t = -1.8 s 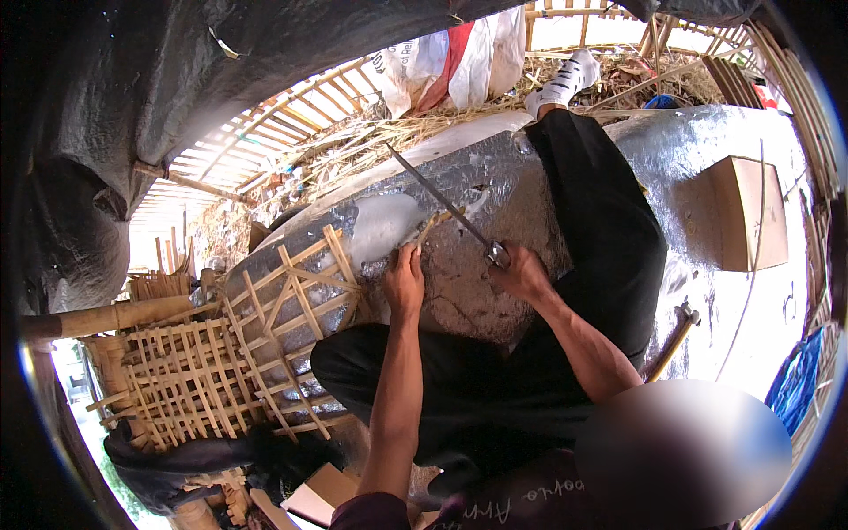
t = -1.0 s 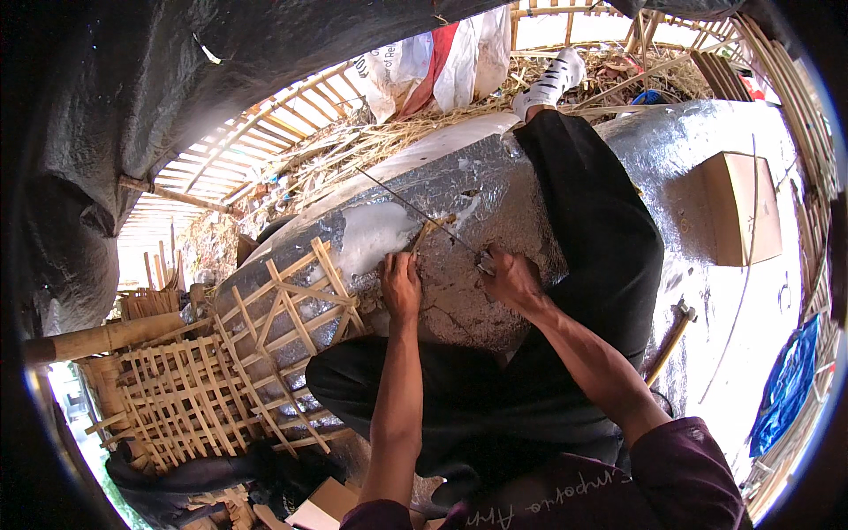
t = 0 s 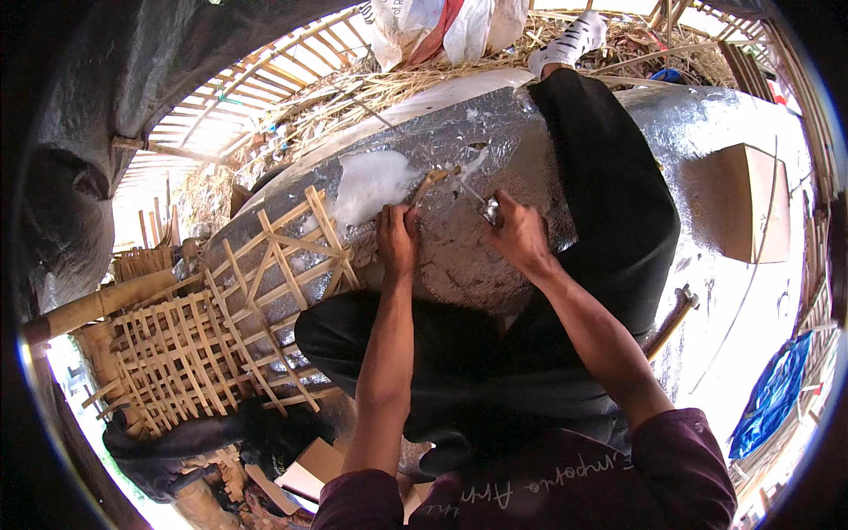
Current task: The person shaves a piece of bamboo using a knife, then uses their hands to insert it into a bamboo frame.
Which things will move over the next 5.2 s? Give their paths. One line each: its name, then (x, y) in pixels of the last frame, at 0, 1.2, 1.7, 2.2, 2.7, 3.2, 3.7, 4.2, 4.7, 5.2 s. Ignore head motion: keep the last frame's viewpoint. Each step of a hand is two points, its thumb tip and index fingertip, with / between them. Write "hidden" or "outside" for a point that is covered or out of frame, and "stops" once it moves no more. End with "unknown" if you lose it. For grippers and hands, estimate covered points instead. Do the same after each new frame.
long machete knife: (427, 155) (448, 176) (457, 174) (422, 164) (452, 176) (425, 161) (442, 174) (427, 143) (438, 166) (423, 137)

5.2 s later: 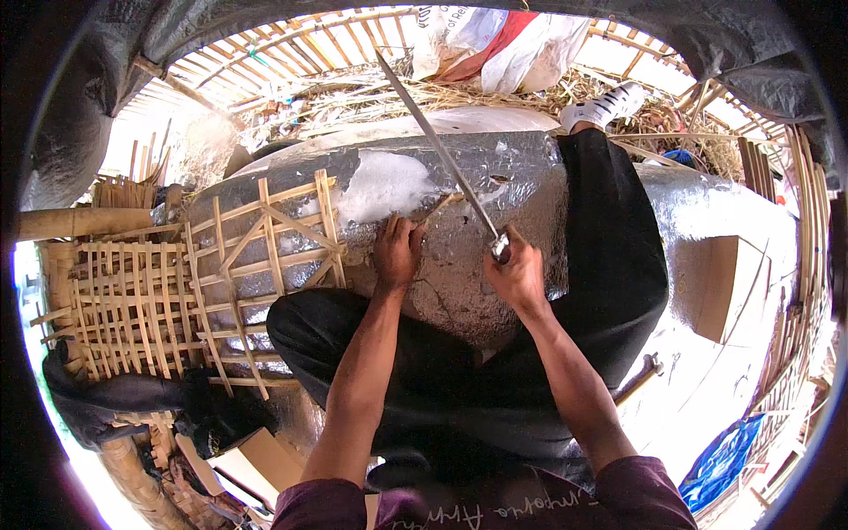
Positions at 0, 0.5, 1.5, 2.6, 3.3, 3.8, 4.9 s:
long machete knife: (447, 158) (442, 187) (443, 190) (469, 201) (482, 198) stops
short bamboo strip: (431, 215) (423, 217) (420, 219) (215, 253) (289, 279) (287, 279) (280, 287)
left hand: (423, 226)/(411, 232) (411, 229)/(401, 235) (417, 228)/(406, 233) (227, 271)/(220, 271) (273, 272)/(270, 266) (265, 278)/(254, 272) (263, 280)/(258, 278)
right hand: (489, 257)/(496, 237) (485, 254)/(495, 234) (492, 259)/(500, 238) (490, 268)/(502, 250) (505, 266)/(512, 257) (503, 266)/(510, 256) (510, 264)/(516, 253)

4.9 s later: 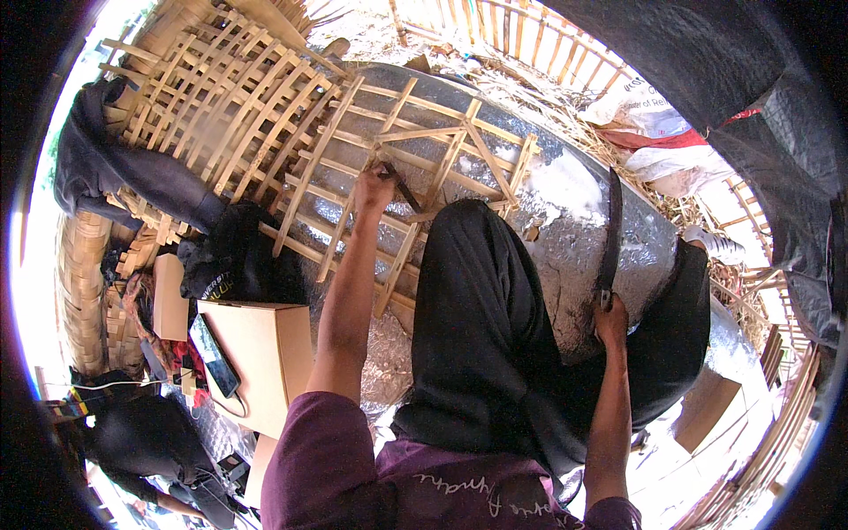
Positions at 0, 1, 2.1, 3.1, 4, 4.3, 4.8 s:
short bamboo strip: (404, 191) (401, 192) (399, 191) (396, 193) (396, 190) (383, 187) (376, 166)
left hand: (396, 173)/(388, 169) (397, 175)/(382, 163) (390, 173)/(373, 159) (388, 174)/(384, 164) (391, 169)/(384, 162) (387, 167)/(379, 159) (379, 155)/(381, 153)

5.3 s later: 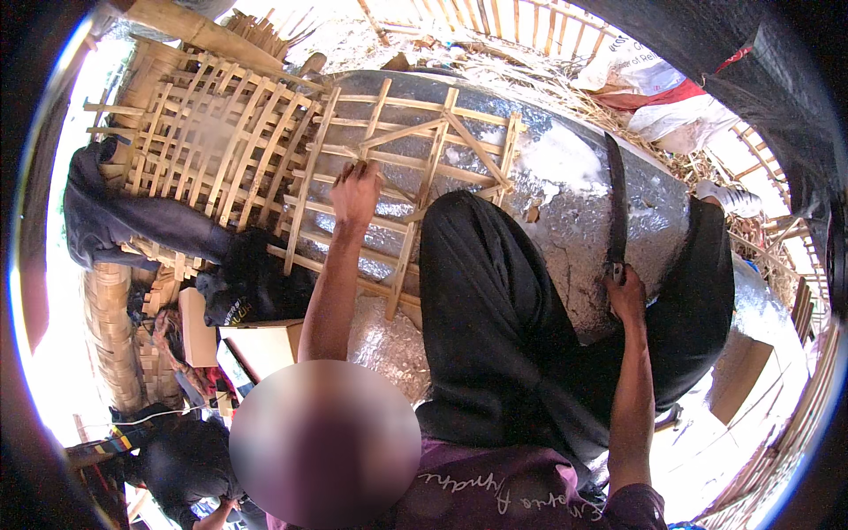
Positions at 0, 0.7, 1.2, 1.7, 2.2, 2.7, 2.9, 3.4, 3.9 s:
short bamboo strip: (360, 164) (364, 170) (389, 170) (392, 190) stops
left hand: (375, 177)/(374, 169) (373, 178)/(368, 174) (395, 191)/(390, 183) (386, 190)/(380, 177) (392, 183)/(380, 178) (389, 183)/(379, 176) (392, 182)/(380, 178) (389, 185)/(380, 178) (395, 188)/(378, 177)

